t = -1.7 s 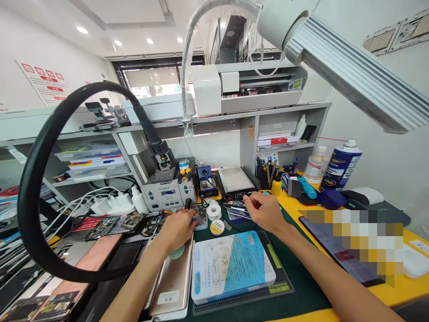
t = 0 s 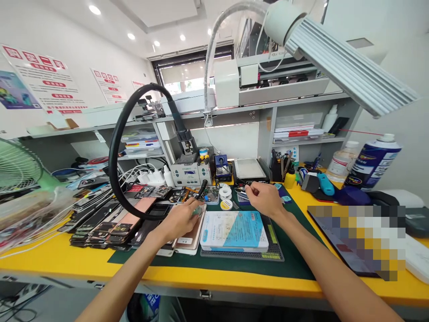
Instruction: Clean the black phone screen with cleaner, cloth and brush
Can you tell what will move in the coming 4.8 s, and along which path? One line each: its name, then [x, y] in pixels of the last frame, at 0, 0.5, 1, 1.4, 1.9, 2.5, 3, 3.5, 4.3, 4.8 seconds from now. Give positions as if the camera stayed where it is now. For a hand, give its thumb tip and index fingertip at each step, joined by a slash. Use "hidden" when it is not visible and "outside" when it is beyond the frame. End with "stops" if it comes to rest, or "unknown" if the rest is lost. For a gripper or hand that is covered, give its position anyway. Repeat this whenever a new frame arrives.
black-screen phone with blue back: [151, 224] [151, 224] [151, 224] [151, 224] [150, 226] [147, 231] [143, 237] [150, 249] [232, 201] [231, 208]
left hand: [196, 214]/[204, 205] [177, 237]/[182, 228] [125, 270]/[127, 265] [133, 264]/[134, 255] [148, 254]/[152, 238] [138, 247]/[124, 249] [141, 249]/[126, 268] [148, 260]/[148, 268] [229, 196]/[228, 204] [224, 201]/[221, 212]
right hand: [245, 186]/[254, 197] [245, 188]/[257, 200] [242, 191]/[254, 202] [243, 191]/[255, 202] [243, 191]/[255, 201] [243, 191]/[255, 202] [244, 190]/[256, 201] [236, 191]/[244, 205] [235, 193]/[244, 201] [232, 195]/[237, 203]

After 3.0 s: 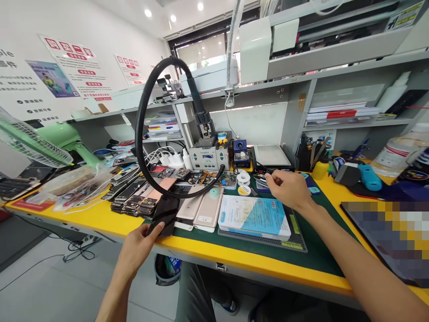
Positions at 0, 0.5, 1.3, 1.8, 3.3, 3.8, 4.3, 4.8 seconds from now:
black-screen phone with blue back: [167, 211] [174, 222] [252, 185] [250, 190] [242, 203] [244, 200] [244, 189] [248, 180]
left hand: [165, 221]/[154, 234] [173, 231]/[172, 237] [250, 181]/[248, 189] [245, 185]/[241, 196] [238, 184]/[249, 186] [237, 178]/[248, 184] [245, 185]/[262, 202] [244, 184]/[246, 182]
right hand: [267, 176]/[280, 189] [258, 176]/[267, 192] [258, 178]/[267, 187] [254, 180]/[258, 188] [254, 181]/[255, 183] [252, 183]/[257, 191] [257, 171]/[252, 178] [253, 178]/[262, 191]

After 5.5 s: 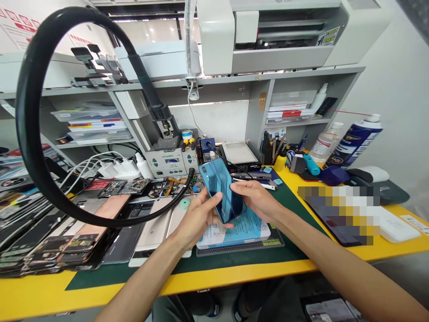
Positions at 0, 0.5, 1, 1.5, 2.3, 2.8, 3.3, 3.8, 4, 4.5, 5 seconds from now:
black-screen phone with blue back: [222, 190] [208, 180] [208, 180] [209, 181] [211, 183] [207, 182] [206, 180] [213, 182] [213, 183] [232, 206] [236, 210]
left hand: [225, 193]/[226, 187] [211, 186]/[209, 189] [210, 189]/[207, 194] [212, 190]/[206, 200] [213, 189]/[209, 197] [211, 188]/[207, 196] [210, 187]/[208, 179] [218, 192]/[215, 183] [217, 193]/[217, 182] [230, 210]/[230, 212] [231, 214]/[232, 214]
right hand: [230, 183]/[232, 198] [225, 203]/[220, 201] [224, 203]/[217, 200] [225, 201]/[220, 203] [225, 203]/[222, 204] [225, 203]/[219, 204] [226, 198]/[226, 184] [225, 197]/[230, 196] [224, 198]/[232, 199] [237, 186]/[233, 179] [240, 183]/[237, 182]

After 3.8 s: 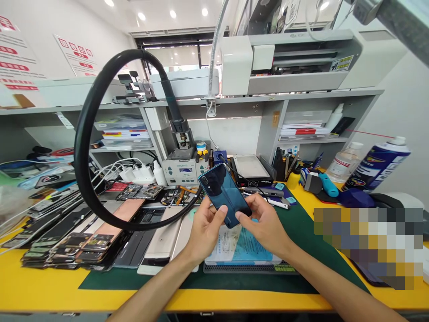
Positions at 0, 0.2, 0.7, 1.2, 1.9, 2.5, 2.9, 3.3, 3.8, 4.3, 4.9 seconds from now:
black-screen phone with blue back: [225, 195] [226, 196] [244, 221] [248, 226] [248, 226] [248, 226] [246, 225] [245, 225] [242, 224] [241, 224] [242, 228]
left hand: [231, 205]/[228, 196] [231, 206]/[229, 195] [242, 226]/[242, 228] [242, 230]/[243, 230] [242, 230]/[240, 234] [243, 228]/[242, 232] [242, 228]/[240, 233] [242, 225]/[236, 234] [240, 221]/[236, 230] [239, 221]/[236, 230] [238, 222]/[239, 228]
right hand: [237, 212]/[242, 211] [235, 212]/[244, 214] [250, 201]/[246, 194] [253, 198]/[250, 197] [255, 200]/[252, 200] [259, 190]/[253, 201] [254, 200]/[248, 196] [252, 194]/[248, 198] [249, 197]/[246, 191] [254, 195]/[247, 193] [256, 190]/[254, 198]

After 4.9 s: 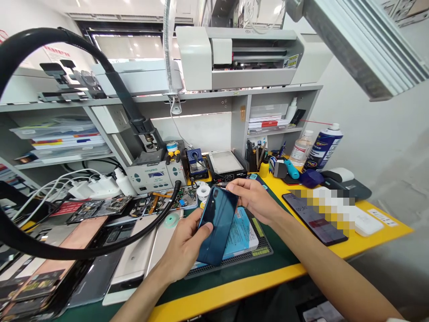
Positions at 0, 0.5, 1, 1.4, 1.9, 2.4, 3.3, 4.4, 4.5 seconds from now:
black-screen phone with blue back: [217, 225] [211, 222] [207, 211] [206, 216] [209, 215] [212, 211] [199, 199] [174, 195] [174, 194]
thin clear adhesive strip: hidden hidden hidden hidden hidden [214, 186] [200, 203] [205, 285] [205, 284]
left hand: [212, 221]/[214, 225] [209, 216]/[206, 212] [217, 221]/[211, 200] [208, 209]/[217, 208] [206, 202]/[221, 203] [206, 200]/[222, 197] [187, 190]/[205, 185] [160, 190]/[182, 182] [159, 189]/[181, 182]
right hand: [225, 185]/[226, 193] [224, 188]/[225, 198] [226, 186]/[225, 194] [224, 184]/[225, 193] [221, 184]/[221, 191] [217, 191]/[215, 197] [207, 217]/[212, 224] [217, 298]/[219, 313] [218, 301]/[221, 319]

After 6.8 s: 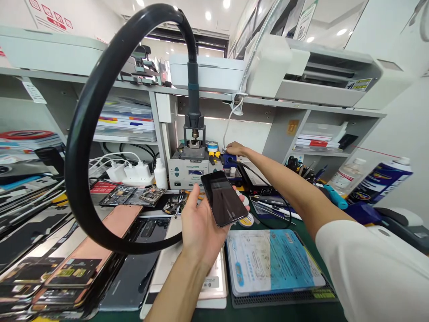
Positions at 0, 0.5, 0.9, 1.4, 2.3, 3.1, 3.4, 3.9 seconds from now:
black-screen phone with blue back: [223, 199] [219, 195] [219, 195] [221, 195] [231, 201] [235, 218] [243, 220] [250, 228]
left hand: [200, 185]/[229, 183] [195, 185]/[224, 178] [195, 185]/[221, 177] [192, 183]/[224, 179] [204, 185]/[236, 184] [224, 189]/[255, 198] [234, 192]/[258, 197] [242, 197]/[262, 198]
right hand: [224, 152]/[225, 151] [222, 151]/[225, 148] [224, 150]/[227, 147] [254, 145]/[252, 149] [249, 248]/[251, 262] [248, 270]/[244, 273] [256, 258]/[255, 266] [262, 243]/[264, 252]

